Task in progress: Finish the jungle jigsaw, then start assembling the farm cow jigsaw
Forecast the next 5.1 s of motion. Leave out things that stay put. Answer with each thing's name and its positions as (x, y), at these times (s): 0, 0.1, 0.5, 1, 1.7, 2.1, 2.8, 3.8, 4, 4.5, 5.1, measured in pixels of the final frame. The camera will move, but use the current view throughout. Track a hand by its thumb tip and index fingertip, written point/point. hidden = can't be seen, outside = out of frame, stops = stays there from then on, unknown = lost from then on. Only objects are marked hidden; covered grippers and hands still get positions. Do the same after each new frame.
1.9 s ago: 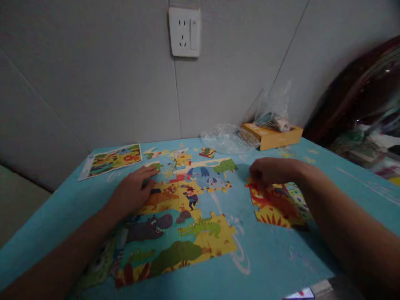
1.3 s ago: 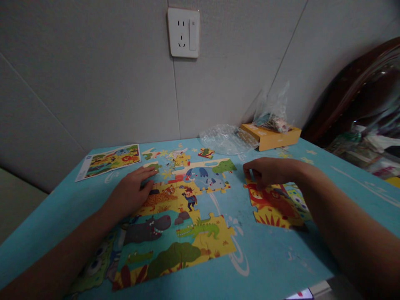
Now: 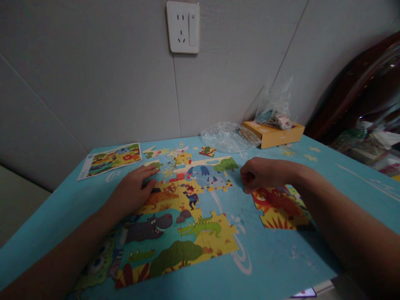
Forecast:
lion face puzzle piece: (259, 194) (259, 194) (259, 194) (259, 194) (255, 187) (253, 186) (218, 185) (210, 204) (208, 203) (206, 203) (241, 177)
left hand: (156, 179)/(158, 171) (156, 179)/(158, 171) (156, 179)/(158, 171) (156, 179)/(158, 171) (151, 177)/(147, 167) (152, 177)/(150, 170) (153, 177)/(151, 170) (183, 232)/(200, 212) (183, 232)/(201, 213) (184, 231)/(206, 221) (184, 230)/(205, 221)
right hand: (248, 193)/(248, 189) (248, 192)/(248, 190) (251, 191)/(248, 191) (265, 202)/(249, 178) (259, 198)/(255, 179) (254, 197)/(258, 188) (222, 190)/(217, 183) (205, 203)/(204, 193) (206, 213)/(208, 193) (207, 206)/(209, 193) (240, 172)/(248, 174)

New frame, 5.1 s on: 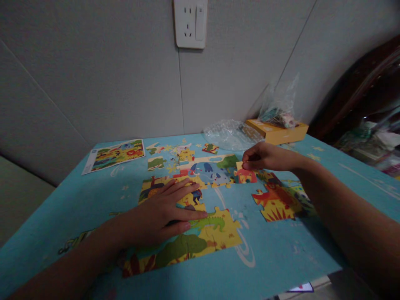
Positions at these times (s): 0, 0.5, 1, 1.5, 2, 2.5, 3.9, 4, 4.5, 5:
lion face puzzle piece: (246, 173) (258, 183) (256, 184) (255, 185) (256, 186) (255, 186) (256, 187) (256, 187) (255, 184) (249, 177)
red grass puzzle piece: (273, 208) (273, 208) (273, 208) (273, 208) (273, 208) (273, 208) (273, 208) (273, 208) (274, 209) (263, 199)
lioness head puzzle piece: (270, 179) (270, 179) (270, 179) (270, 179) (270, 179) (270, 179) (270, 179) (270, 179) (279, 183) (273, 177)
lioness body corner puzzle piece: (294, 204) (294, 204) (294, 204) (294, 204) (294, 204) (294, 204) (294, 204) (294, 204) (294, 202) (281, 194)
right hand: (243, 169)/(251, 172) (253, 178)/(257, 180) (253, 178)/(254, 179) (253, 183)/(251, 178) (252, 186)/(253, 177) (251, 182)/(257, 173) (254, 187)/(252, 176) (254, 187)/(253, 177) (254, 185)/(253, 175) (251, 177)/(254, 172)

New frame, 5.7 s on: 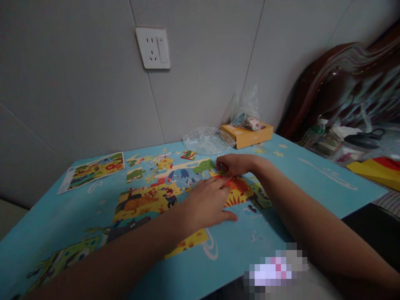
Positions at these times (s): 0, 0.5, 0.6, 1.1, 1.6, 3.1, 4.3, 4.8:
lion face puzzle piece: (218, 175) (221, 178) (221, 179) hidden hidden (216, 177) (204, 202) (204, 200)
red grass puzzle piece: (234, 196) (236, 196) (233, 200) (216, 225) (213, 227) (210, 230) stops
left hand: (238, 220)/(229, 193) (228, 192)/(225, 194) (223, 192)/(219, 189) (210, 229)/(203, 217) (195, 232)/(204, 233) (195, 236)/(208, 239) unknown
right hand: (227, 180)/(218, 171) (226, 181)/(217, 170) (222, 176)/(218, 171) (212, 220)/(207, 208) (209, 219)/(207, 211) (224, 186)/(220, 170) (207, 201)/(208, 198) (208, 196)/(204, 193)

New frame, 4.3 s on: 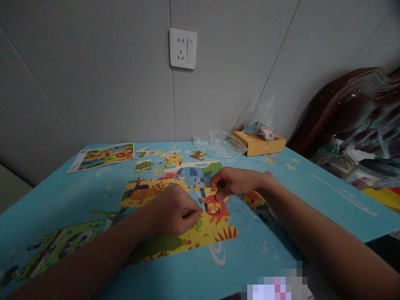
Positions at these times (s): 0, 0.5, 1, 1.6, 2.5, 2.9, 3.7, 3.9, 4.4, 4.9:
lioness head puzzle piece: hidden hidden hidden hidden (239, 176) (240, 175) (233, 198) (233, 196) stops
right hand: (216, 202)/(216, 199) (217, 197)/(212, 193) (215, 200)/(211, 185) (212, 201)/(213, 192) (243, 193)/(235, 174) (243, 187)/(235, 172) (230, 200)/(225, 189) (228, 199)/(221, 185) (237, 193)/(234, 178) (253, 203)/(242, 187)

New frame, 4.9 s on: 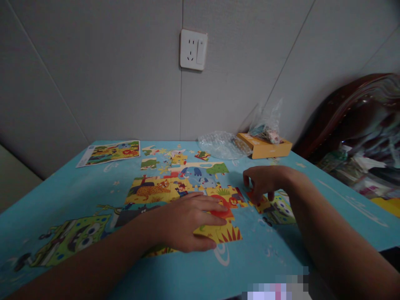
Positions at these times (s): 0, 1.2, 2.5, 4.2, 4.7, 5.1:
lioness body corner puzzle piece: (261, 203) (265, 207) (249, 223) stops
left hand: (215, 250)/(227, 229) (214, 250)/(226, 229) (215, 251)/(227, 228) (215, 235)/(223, 226) stops
right hand: (257, 206)/(246, 190) (257, 207)/(245, 186) (237, 216)/(231, 209) unknown

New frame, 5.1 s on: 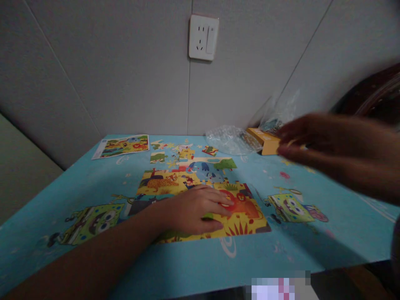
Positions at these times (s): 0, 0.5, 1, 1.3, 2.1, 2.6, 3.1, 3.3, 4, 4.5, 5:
yellow puzzle piece: (186, 153) (186, 153) (186, 153) (186, 153) (184, 153) (196, 173) (203, 192) (203, 191) (203, 193) (203, 188) (204, 192)
left hand: (222, 228)/(230, 220) (222, 226)/(231, 216) (164, 156)/(161, 151) (164, 156)/(158, 151) (169, 158)/(160, 153) (170, 158)/(161, 153) (196, 185)/(199, 165) (202, 206)/(204, 170) (199, 201)/(205, 172) (195, 193)/(200, 170) (194, 182)/(194, 165)

